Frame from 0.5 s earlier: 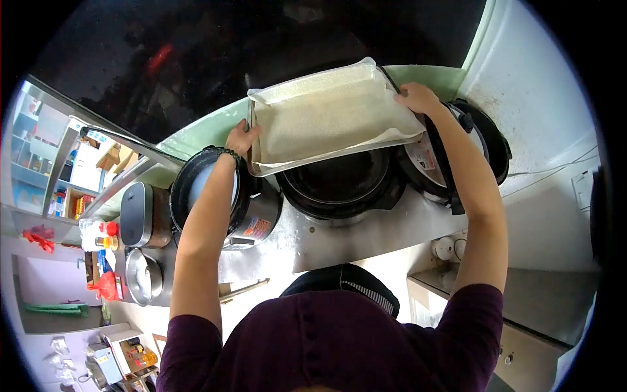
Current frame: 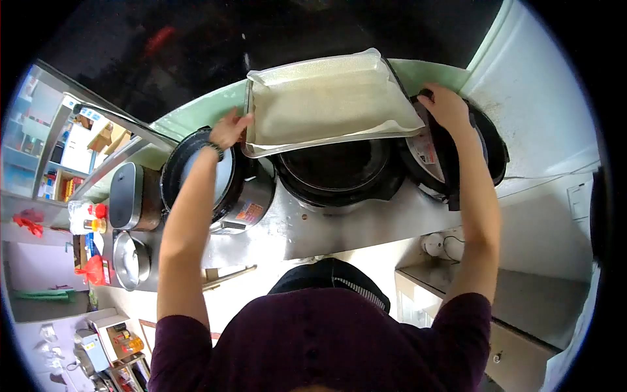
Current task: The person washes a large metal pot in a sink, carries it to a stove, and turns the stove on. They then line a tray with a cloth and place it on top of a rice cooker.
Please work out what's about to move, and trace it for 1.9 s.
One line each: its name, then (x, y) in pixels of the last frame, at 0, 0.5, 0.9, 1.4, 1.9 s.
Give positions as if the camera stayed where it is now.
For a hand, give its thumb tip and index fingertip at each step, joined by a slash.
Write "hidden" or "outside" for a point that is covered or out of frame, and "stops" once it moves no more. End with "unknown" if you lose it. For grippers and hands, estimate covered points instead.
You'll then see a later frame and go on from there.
cloth-lined metal tray: (329, 104) (316, 101) (316, 101) hidden hidden
left hand: (247, 117)/(235, 113) (208, 338)/(211, 332) (240, 373)/(243, 372) (225, 388)/(230, 387) outside
right hand: (420, 97)/(426, 89) (277, 277)/(278, 278) (208, 340)/(209, 335) (168, 372)/(168, 368) outside

